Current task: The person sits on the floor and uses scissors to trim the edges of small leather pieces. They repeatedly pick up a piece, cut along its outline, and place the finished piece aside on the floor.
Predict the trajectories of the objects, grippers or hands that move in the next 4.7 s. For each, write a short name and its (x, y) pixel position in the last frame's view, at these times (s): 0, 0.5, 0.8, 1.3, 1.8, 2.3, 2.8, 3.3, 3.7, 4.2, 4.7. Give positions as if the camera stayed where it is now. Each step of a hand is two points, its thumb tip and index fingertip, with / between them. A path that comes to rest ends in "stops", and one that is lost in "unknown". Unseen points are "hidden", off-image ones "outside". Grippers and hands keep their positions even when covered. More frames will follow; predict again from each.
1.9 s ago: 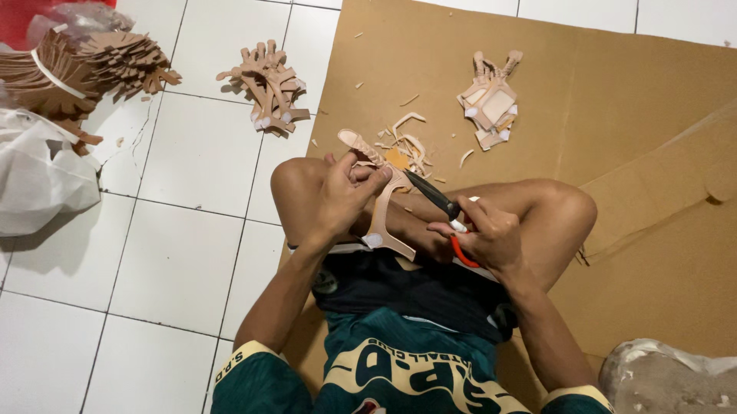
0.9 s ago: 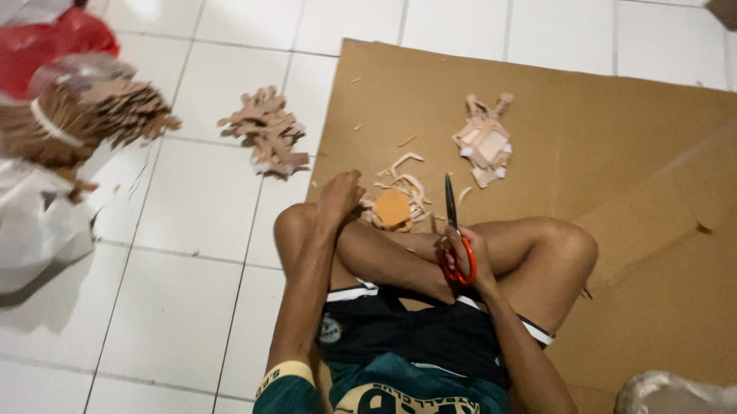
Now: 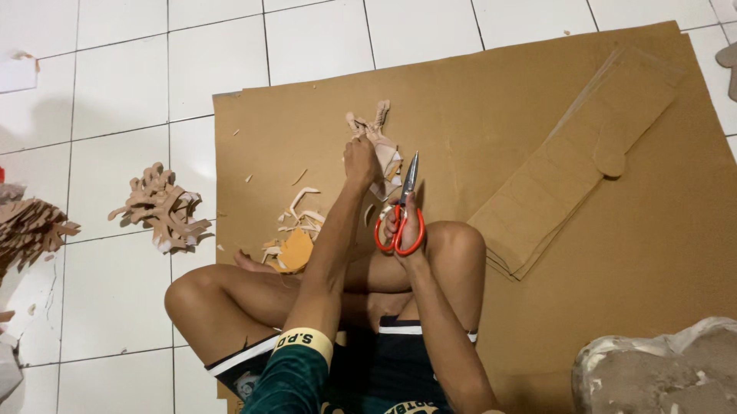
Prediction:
red-handled scissors: (403, 207) (391, 207) (388, 224) (338, 259) (314, 286) (299, 327) (337, 260) (285, 329) (281, 330) (295, 294) (299, 291)
tan leather sandal piece: (378, 153) (368, 220) (376, 221) (344, 249) (308, 256) (304, 262) (331, 262) (287, 252) (296, 262) (285, 231) (301, 231)
left hand: (377, 148)/(367, 131) (341, 218)/(343, 206) (279, 263)/(273, 257) (279, 275)/(280, 265) (229, 280)/(221, 274) (235, 287)/(227, 280) (225, 295)/(220, 268) (210, 297)/(216, 278) (214, 310)/(225, 290) (236, 329)/(224, 320) (238, 300)/(245, 298)
right hand: (415, 191)/(391, 200) (368, 208)/(377, 204) (367, 218)/(376, 206) (310, 270)/(323, 259) (294, 296)/(305, 282) (308, 319)/(292, 342) (302, 273)/(317, 254) (270, 347)/(289, 316) (261, 350)/(283, 324) (265, 315)/(274, 297) (268, 301)/(282, 290)

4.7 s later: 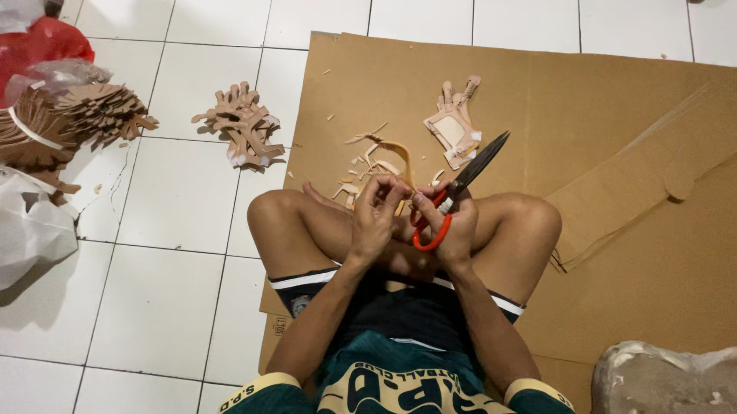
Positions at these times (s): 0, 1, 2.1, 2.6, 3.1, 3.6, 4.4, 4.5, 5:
red-handled scissors: (450, 193) (416, 244) (443, 198) (443, 204) (420, 241) (440, 201) (408, 237) (408, 240) (409, 244)
tan leather sandal piece: (401, 168) (374, 155) (407, 181) (393, 198) (378, 201) (403, 189) (353, 161) (354, 163) (349, 167)
left hand: (401, 187)/(401, 188) (382, 181)/(378, 179) (419, 191)/(412, 177) (396, 183)/(395, 181) (378, 182)/(376, 180) (397, 203)/(386, 197) (366, 180)/(365, 170) (366, 181)/(361, 169) (364, 187)/(365, 178)
right hand: (419, 196)/(433, 190) (444, 230)/(403, 258) (418, 194)/(434, 182) (418, 213)/(424, 202) (435, 236)/(411, 254) (411, 202)/(430, 193) (413, 239)/(399, 248) (412, 242)/(397, 250) (410, 247)/(400, 258)

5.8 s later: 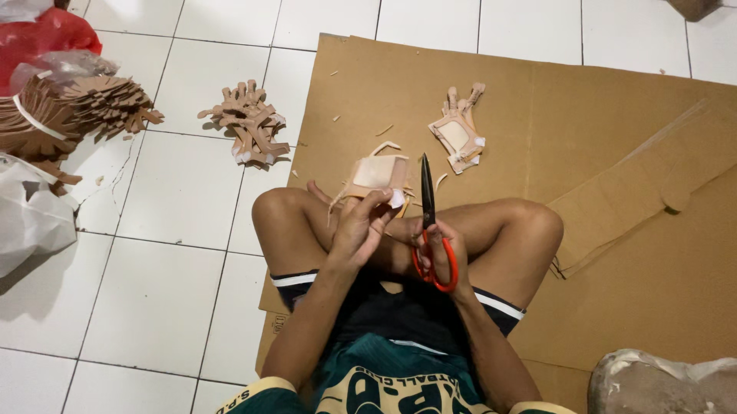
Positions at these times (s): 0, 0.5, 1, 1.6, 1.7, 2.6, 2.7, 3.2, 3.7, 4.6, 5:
red-handled scissors: (431, 225) (423, 230) (427, 239) (419, 249) (416, 249) (411, 249) (409, 248) (409, 248) (416, 255) stops
tan leather sandal piece: (375, 177) (380, 184) (370, 170) (372, 163) (388, 176) (390, 182) (390, 179) (383, 170) (391, 177) (387, 180) (387, 189)
left hand: (384, 192)/(389, 191) (401, 199)/(404, 195) (375, 190)/(379, 184) (361, 177)/(360, 156) (371, 190)/(371, 158) (372, 194)/(374, 176) (370, 192)/(372, 174) (362, 194)/(363, 170) (372, 197)/(375, 180) (373, 188)/(375, 182) (372, 197)/(370, 170)
right hand: (434, 226)/(417, 236) (421, 232)/(408, 242) (432, 243)/(413, 247) (420, 251)/(407, 254) (417, 252)/(403, 254) (414, 255)/(407, 268) (412, 257)/(405, 267) (414, 258)/(401, 262) (415, 257)/(405, 265) (415, 258)/(401, 266) (417, 254)/(406, 270)

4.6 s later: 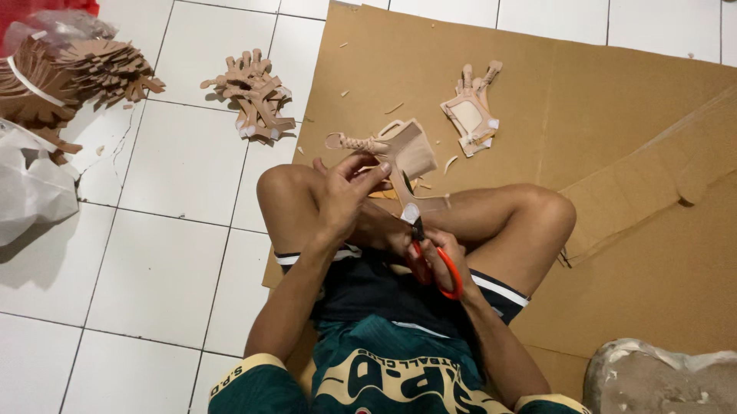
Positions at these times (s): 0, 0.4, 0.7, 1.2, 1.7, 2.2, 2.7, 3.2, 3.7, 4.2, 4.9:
red-handled scissors: (420, 237) (422, 236) (422, 237) (421, 235) (429, 219) (442, 222) (433, 227) (432, 241) (427, 238) (427, 241) (448, 206)
tan leather sandal piece: (398, 159) (399, 169) (401, 173) (400, 177) (422, 186) (374, 183) (375, 181) (386, 180) (393, 187) (392, 197) (251, 55)
left hand: (383, 167)/(386, 161) (383, 176)/(382, 148) (381, 173)/(378, 155) (379, 179)/(375, 166) (402, 195)/(396, 183) (369, 160)/(373, 160) (389, 178)/(386, 170) (390, 196)/(379, 163) (388, 189)/(387, 168) (393, 196)/(391, 173) (239, 57)/(207, 42)
right hand: (424, 240)/(408, 248) (425, 236)/(413, 252) (426, 238)/(411, 252) (424, 241)/(411, 253) (432, 221)/(419, 248) (443, 222)/(428, 229) (436, 230)/(424, 242) (434, 249)/(423, 255) (431, 251)/(419, 255) (425, 246)/(417, 255) (454, 203)/(434, 214)

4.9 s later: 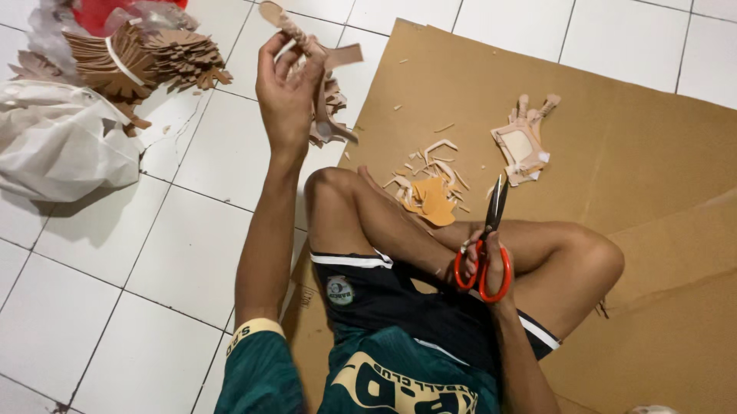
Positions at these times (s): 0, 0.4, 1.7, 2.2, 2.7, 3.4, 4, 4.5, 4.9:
red-handled scissors: (489, 236) (510, 211) (527, 217) (510, 240) (553, 240) (557, 233) (524, 247) (564, 219) (537, 230)
tan leather sandal piece: (318, 63) (311, 96) stops
tan leather sandal piece: (521, 143) (521, 143) (522, 167) (507, 202) (506, 210) (488, 186) (488, 201) (517, 170) (492, 183)
left hand: (318, 67)/(290, 50) (365, 152)/(361, 139) (529, 142)/(524, 139) (507, 175)/(505, 167) (504, 193)/(506, 182) (484, 187)/(481, 189) (494, 200)/(489, 199) (509, 226)/(518, 210) (501, 203)/(496, 202)
right hand: (497, 233)/(473, 241) (513, 203)/(496, 215) (537, 215)/(508, 215) (537, 240)/(490, 238) (548, 233)/(532, 232) (539, 225)/(560, 218) (497, 253)/(534, 241) (520, 223)/(532, 211) (506, 223)/(524, 215)

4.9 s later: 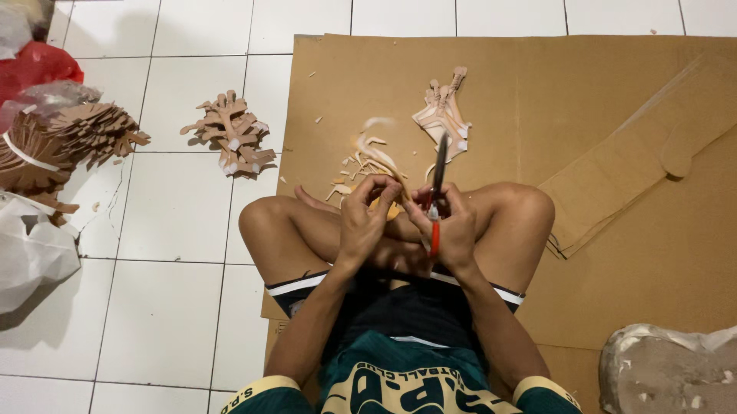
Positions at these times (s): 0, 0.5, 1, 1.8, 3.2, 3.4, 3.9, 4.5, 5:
red-handled scissors: (436, 201) (433, 230) (436, 226) (433, 212) (422, 204) (439, 208) (432, 228) (430, 202) (397, 248)
tan leather sandal piece: (387, 170) (365, 157) (375, 169) (413, 210) (377, 219) (362, 226) (334, 234) (385, 200) (327, 187)
left hand: (397, 187)/(396, 186) (365, 167)/(364, 165) (375, 181)/(373, 182) (412, 200)/(409, 189) (388, 210)/(371, 199) (393, 228)/(370, 214) (348, 245)/(345, 232) (386, 233)/(388, 217) (350, 202)/(348, 189)
right hand: (408, 203)/(422, 191) (429, 230)/(417, 235) (428, 226)/(418, 234) (416, 206)/(430, 193) (406, 214)/(412, 209) (419, 208)/(422, 210) (416, 228)/(419, 231) (405, 217)/(411, 201) (396, 254)/(388, 259)

